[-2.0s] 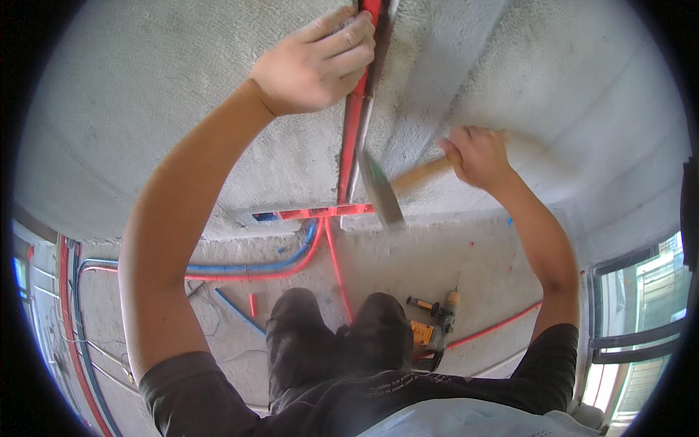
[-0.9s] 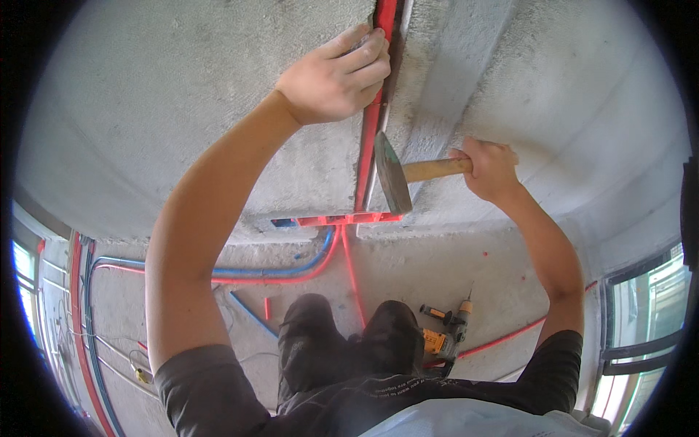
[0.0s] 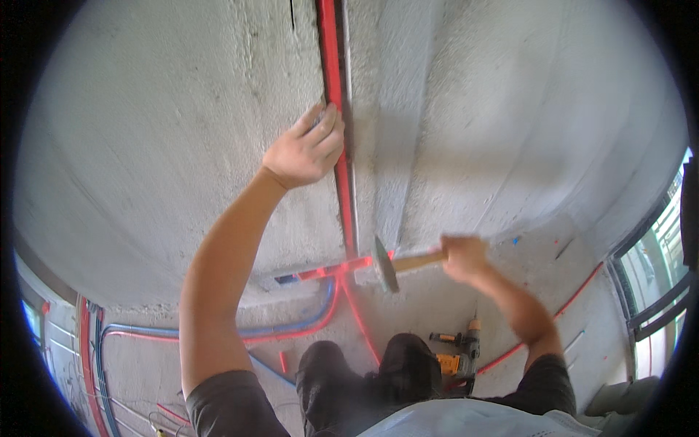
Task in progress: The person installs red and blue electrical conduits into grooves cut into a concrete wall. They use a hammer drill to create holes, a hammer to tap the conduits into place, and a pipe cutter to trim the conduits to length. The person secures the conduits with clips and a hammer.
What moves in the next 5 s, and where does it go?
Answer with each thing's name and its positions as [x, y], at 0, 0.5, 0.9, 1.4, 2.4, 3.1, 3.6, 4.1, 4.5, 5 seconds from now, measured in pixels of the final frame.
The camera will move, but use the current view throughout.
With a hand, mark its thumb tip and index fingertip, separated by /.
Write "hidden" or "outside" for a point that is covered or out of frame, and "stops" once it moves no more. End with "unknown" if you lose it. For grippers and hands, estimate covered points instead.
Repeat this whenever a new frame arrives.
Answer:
wooden-handled hammer: [413, 262] [462, 377] [459, 409] [459, 407] [454, 388] [423, 391] [396, 391] [384, 396] [396, 394] [432, 384]
small green and white cartridge pack: hidden hidden hidden hidden hidden [353, 346] [353, 346] [353, 346] [334, 365] [310, 387]
left hand: [330, 147]/[337, 130] [337, 99]/[346, 78] outside outside [293, 407]/[292, 404] [302, 426]/[301, 423] outside [346, 360]/[349, 344] [350, 341]/[356, 329] [313, 393]/[314, 381]
right hand: [441, 253]/[443, 251] [455, 392]/[462, 395] [454, 412]/[462, 416] [453, 410]/[459, 415] [447, 415]/[452, 413] [437, 404]/[439, 400] [412, 408]/[416, 403] [398, 412]/[404, 409] [420, 408]/[423, 405] [438, 398]/[446, 388]

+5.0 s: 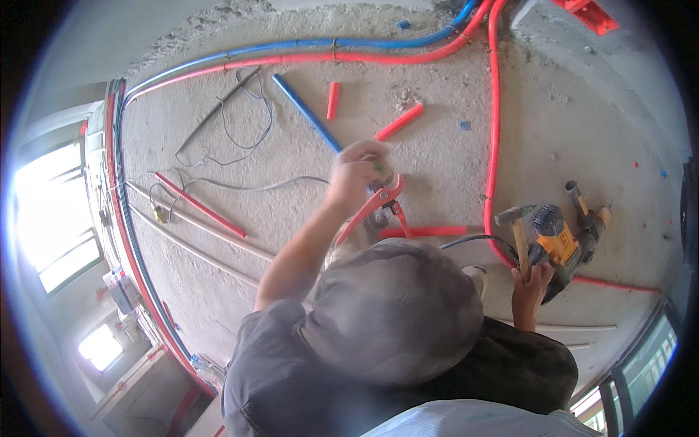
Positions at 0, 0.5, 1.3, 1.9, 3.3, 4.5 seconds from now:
wooden-handled hammer: [522, 247] [527, 251] [609, 253] hidden [68, 158] [145, 154]
orange and gray hammer drill: [562, 240] [567, 252] [599, 249] [131, 375] [67, 173] [130, 148]
red pipe cutter: [380, 203] [392, 203] [214, 381] [240, 434] [80, 281] [134, 148]
left hand: [373, 173]/[384, 151] [379, 209]/[365, 197] [224, 406]/[225, 405] outside [84, 292]/[85, 292] [128, 170]/[133, 162]
right hand: [516, 271]/[534, 267] [519, 282]/[541, 273] [602, 308]/[617, 302] unknown

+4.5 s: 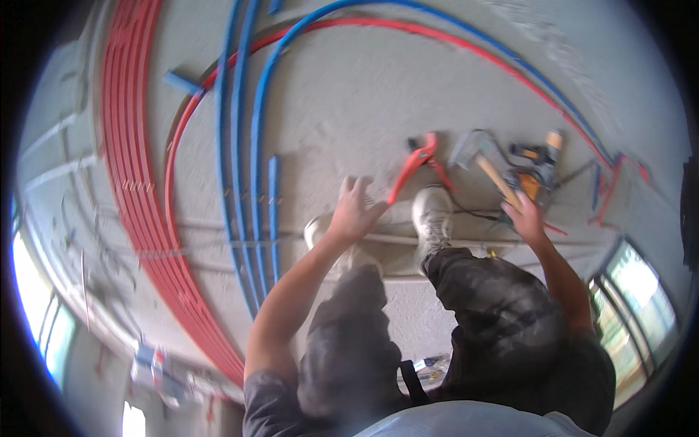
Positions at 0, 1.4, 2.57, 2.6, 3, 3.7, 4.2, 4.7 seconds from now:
wooden-handled hammer: [495, 178] [444, 114] [387, 124] [371, 118] [211, 235] [231, 71] [237, 61] [233, 68]
left hand: [386, 204]/[371, 180] [299, 194]/[293, 186] [345, 215]/[304, 188] [348, 214]/[295, 186] [144, 236]/[158, 240] [171, 54]/[184, 65] [197, 29]/[212, 45] [158, 58]/[172, 75]
right hand: [504, 206]/[513, 196] [454, 134]/[458, 124] [388, 142]/[367, 126] [355, 137]/[349, 136] [239, 123]/[244, 103] [294, 83]/[311, 47] [292, 89]/[310, 53] [278, 90]/[300, 58]

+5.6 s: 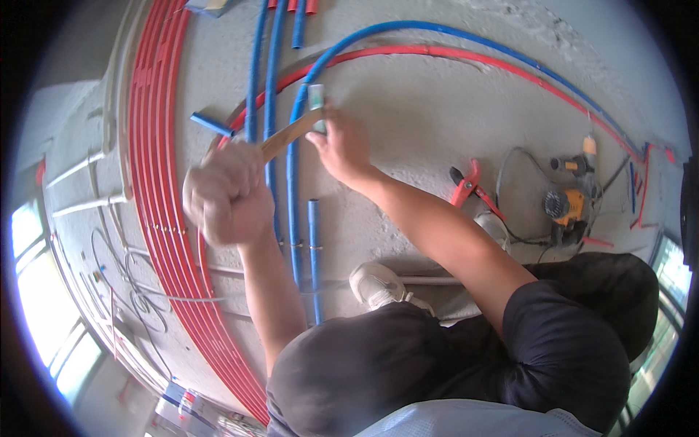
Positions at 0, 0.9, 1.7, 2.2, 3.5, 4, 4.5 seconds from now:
wooden-handled hammer: [282, 139] [281, 113] [229, 183] [256, 127] [322, 180] [346, 124] [448, 101]
left hand: [205, 178]/[229, 199] [207, 120]/[233, 149] [128, 227]/[167, 234] [163, 133]/[190, 154] [192, 213]/[227, 231] [293, 139]/[280, 113] [293, 108]/[296, 95]
right hand: [312, 132]/[327, 98] [311, 125]/[327, 94] [335, 85]/[338, 88] [324, 108]/[337, 109] [336, 107]/[344, 122] [380, 141]/[385, 133] [458, 115]/[462, 106]

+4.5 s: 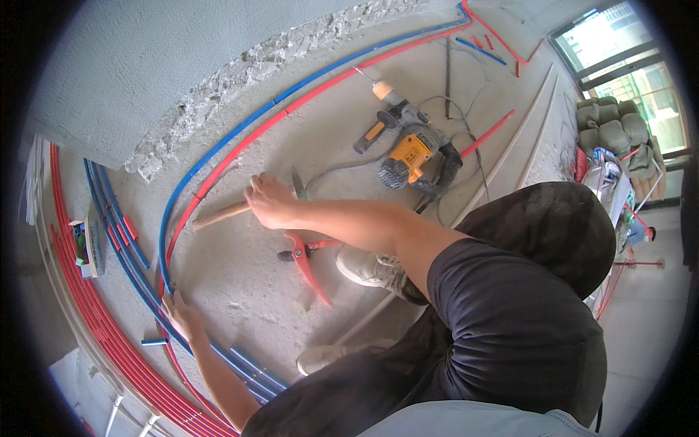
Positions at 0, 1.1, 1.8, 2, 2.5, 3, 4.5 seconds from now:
wooden-handled hammer: [246, 206] [249, 206] [252, 197] [250, 199] [237, 195] [237, 214] [272, 63]
left hand: [180, 299]/[176, 289] [280, 280]/[277, 275] [247, 304]/[243, 302] [222, 320]/[205, 318] [212, 328]/[197, 326] [203, 316]/[164, 295] [289, 51]/[282, 68]
right hand: [261, 207]/[258, 197] [257, 208]/[253, 196] [263, 198]/[257, 184] [263, 201]/[257, 188] [251, 207]/[252, 194] [279, 223]/[266, 196] [282, 106]/[278, 94]

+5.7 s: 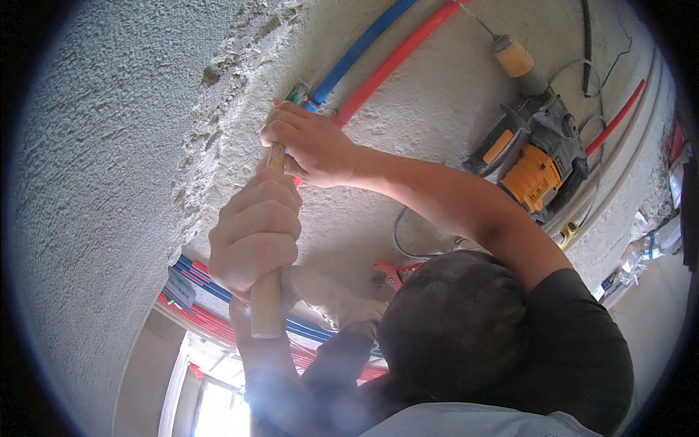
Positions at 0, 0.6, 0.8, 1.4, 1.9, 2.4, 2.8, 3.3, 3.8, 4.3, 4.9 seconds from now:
wooden-handled hammer: [273, 169] [254, 191] [265, 166] [263, 184] [256, 196] [239, 204] [298, 352] hidden hidden outside [498, 23]
left hand: [333, 313]/[287, 255] [256, 308]/[246, 281] [312, 284]/[281, 252] [305, 305]/[271, 274] [288, 301]/[261, 293] [226, 293]/[238, 279] outside/[269, 411] unknown
right hand: [270, 160]/[262, 143] [258, 186]/[252, 167] [270, 167]/[263, 151] [267, 170]/[259, 154] [263, 182]/[250, 166] [300, 124]/[303, 115] [355, 144]/[361, 139] [548, 123]/[539, 104] [571, 49]/[587, 29] [538, 19]/outside [516, 19]/[502, 3]

